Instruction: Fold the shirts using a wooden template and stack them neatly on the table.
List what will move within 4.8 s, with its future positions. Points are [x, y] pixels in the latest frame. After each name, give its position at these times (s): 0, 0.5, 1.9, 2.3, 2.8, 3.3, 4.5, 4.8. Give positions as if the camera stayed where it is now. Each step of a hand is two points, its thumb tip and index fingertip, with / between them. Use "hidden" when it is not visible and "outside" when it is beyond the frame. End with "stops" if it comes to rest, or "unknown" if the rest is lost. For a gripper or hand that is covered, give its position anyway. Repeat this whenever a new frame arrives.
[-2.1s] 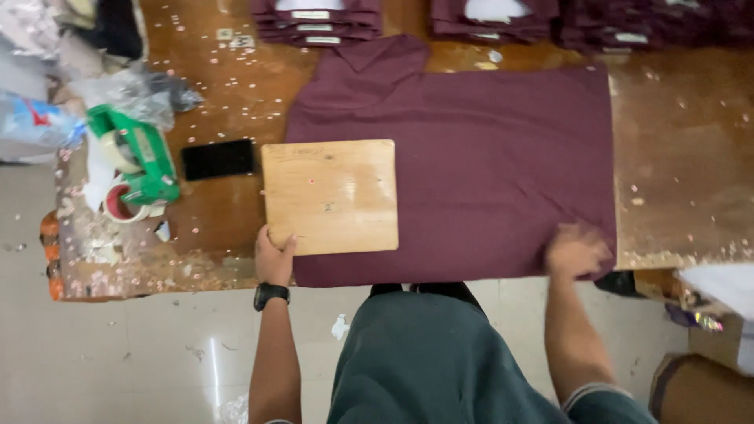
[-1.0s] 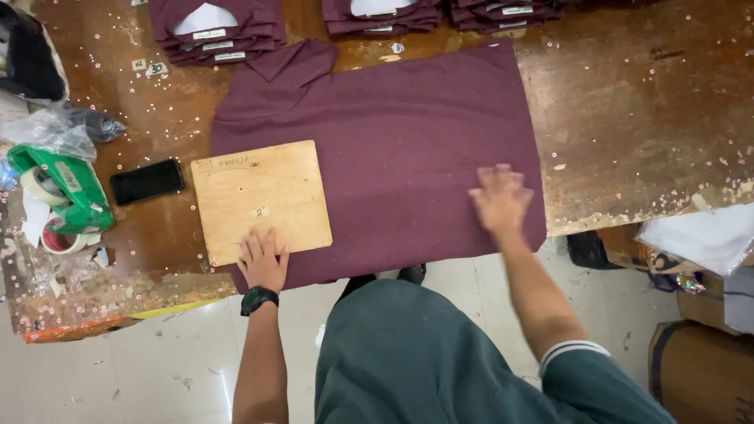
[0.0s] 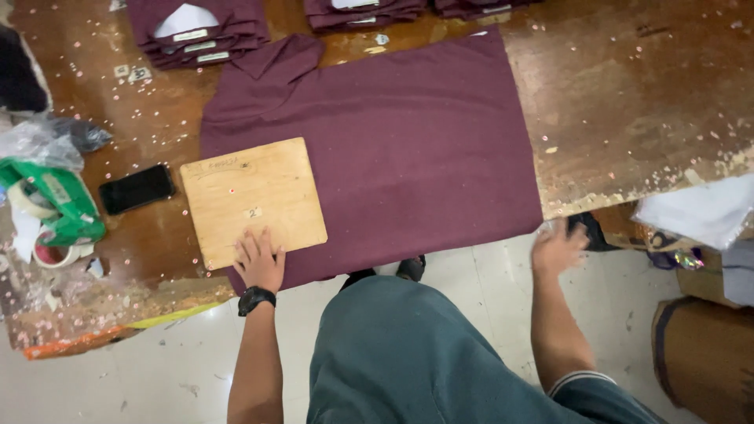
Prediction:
maroon shirt: [383, 159] [383, 159] [369, 155] [366, 153] [375, 155] [372, 151] stops
left hand: [282, 249]/[266, 230] [275, 252]/[252, 235] [213, 192]/[183, 189] [299, 228]/[293, 208] [298, 222]/[292, 202] [301, 222]/[294, 203] [319, 223]/[315, 202] [314, 216]/[310, 199]
right hand: [544, 233]/[559, 216] [567, 227]/[577, 231] [547, 146]/[561, 149] [428, 213]/[431, 194] [520, 189]/[539, 187] [528, 187]/[541, 180] [402, 202]/[407, 181] [404, 193]/[410, 172]

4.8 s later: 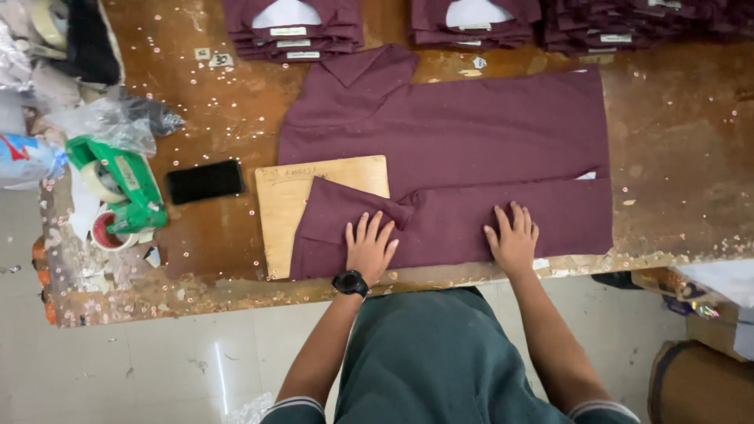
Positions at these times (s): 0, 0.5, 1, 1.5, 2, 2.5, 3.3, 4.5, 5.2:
maroon shirt: [448, 171] [451, 163] [443, 167] [450, 204] [454, 209] [449, 207] [449, 207] [414, 219] [417, 218]
left hand: [397, 241]/[393, 222] [316, 111]/[304, 98] [314, 122]/[310, 127] [312, 217]/[305, 212] [321, 262]/[318, 258] [425, 236]/[420, 210] [564, 218]/[573, 194] [492, 242]/[480, 241] [523, 236]/[513, 230]
right hand: [487, 229]/[497, 209] [568, 118]/[581, 108] [574, 107]/[573, 97] [545, 195]/[556, 182] [406, 213]/[402, 207] [441, 210]/[438, 194] [639, 164]/[647, 149] [505, 182]/[492, 164] [527, 215]/[529, 210]

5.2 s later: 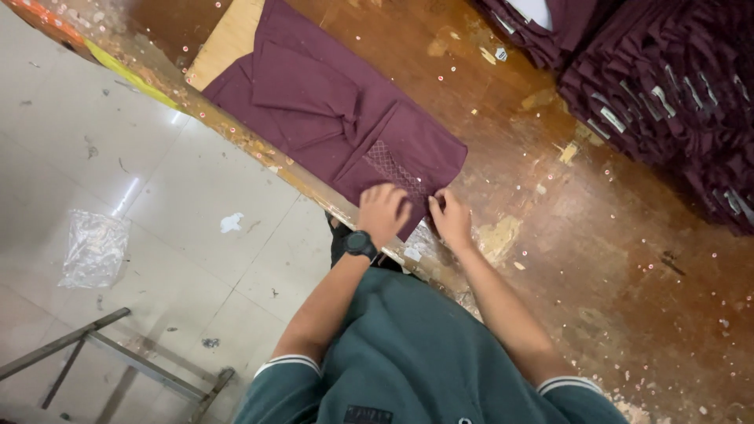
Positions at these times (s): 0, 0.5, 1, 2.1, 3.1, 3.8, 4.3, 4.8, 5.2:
wooden folding board: [227, 41] [227, 41] [227, 41] [227, 41] [227, 41] [305, 119] [325, 154] stops
maroon shirt: [342, 124] [343, 112] [341, 120] [342, 128] [263, 67] [258, 44] [285, 84] stops
left hand: [408, 205]/[405, 193] [415, 232]/[422, 221] [410, 233]/[415, 224] [375, 237]/[376, 205] [214, 102]/[220, 110] [216, 129]/[218, 121] [249, 145]/[244, 143] [255, 157]/[249, 152] [251, 151]/[251, 151]
right hand: [429, 198]/[434, 197] [428, 204]/[442, 200] [453, 192]/[459, 197] [444, 204]/[427, 187] outside [338, 36]/[318, 29] [354, 96]/[358, 88] [359, 105]/[365, 96] [345, 174]/[345, 172]

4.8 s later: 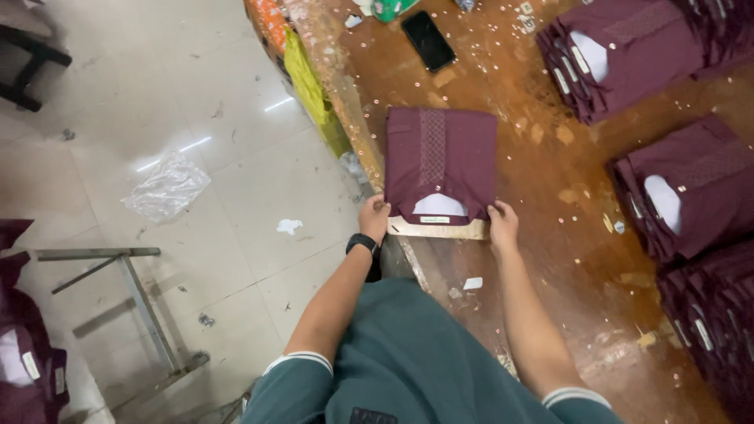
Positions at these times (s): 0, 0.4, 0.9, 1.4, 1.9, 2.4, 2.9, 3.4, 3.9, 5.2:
wooden folding board: [437, 231] [440, 231] [451, 263] [537, 300] [562, 262] stops
maroon shirt: [441, 165] [442, 164] [438, 158] [447, 140] [429, 149] [474, 201] [502, 299] [497, 330] [572, 391] [641, 382]
left hand: [389, 205]/[383, 198] [391, 200]/[386, 198] [390, 189]/[386, 194] [388, 147]/[384, 147] [377, 177]/[372, 175] [423, 192]/[421, 192] [457, 265]/[455, 259] [455, 285]/[454, 279] [530, 354]/[526, 344] [524, 333]/[525, 327]
right hand: [490, 207]/[496, 202] [451, 255]/[448, 252] [450, 288]/[446, 291] [477, 329]/[479, 335] [465, 180]/[483, 180] [502, 226]/[501, 219] [502, 344]/[502, 347] [494, 380]/[496, 383] outside [650, 380]/[644, 365]

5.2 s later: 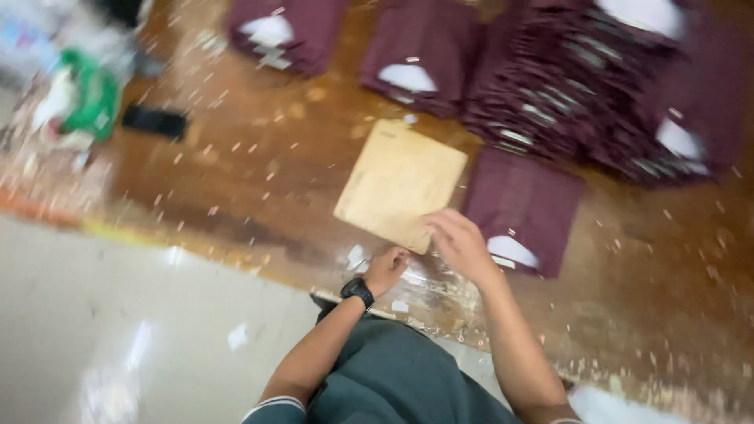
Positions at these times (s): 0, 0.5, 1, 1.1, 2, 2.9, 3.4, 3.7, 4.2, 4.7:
maroon shirt: hidden outside outside outside outside outside [317, 349] [371, 348] [390, 279] [310, 204]
left hand: [405, 262]/[406, 256] [257, 332]/[258, 323] outside outside outside outside outside [228, 386]/[236, 390] [191, 272]/[203, 271] [144, 194]/[138, 181]

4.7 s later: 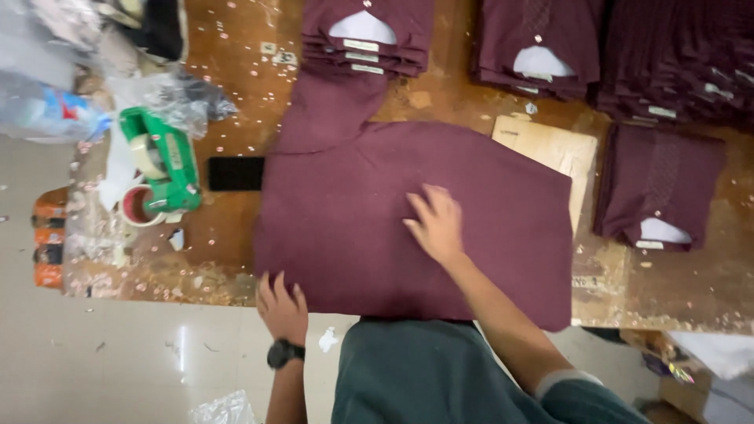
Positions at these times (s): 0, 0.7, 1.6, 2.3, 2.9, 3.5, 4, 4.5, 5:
wooden folding board: [551, 150] [551, 150] [551, 150] [551, 150] [551, 150] [551, 150] [551, 150] [551, 150] [752, 199]
maroon shirt: [406, 224] [406, 224] [406, 224] [418, 230] [420, 230] [420, 228] stops
left hand: [296, 287]/[283, 273] [417, 193]/[411, 176] [469, 171]/[470, 155] [438, 157]/[445, 145] [447, 156]/[448, 148] [452, 150]/[450, 147] [463, 147]/[467, 134] [482, 209]/[486, 188] [442, 223]/[447, 207]
right hand: [409, 222]/[414, 197] [521, 196]/[531, 192] [528, 104]/[528, 105] [477, 182]/[488, 173] [472, 161]/[473, 156] [513, 129]/[512, 133] [575, 171]/[586, 167] [586, 194]/[590, 199] outside

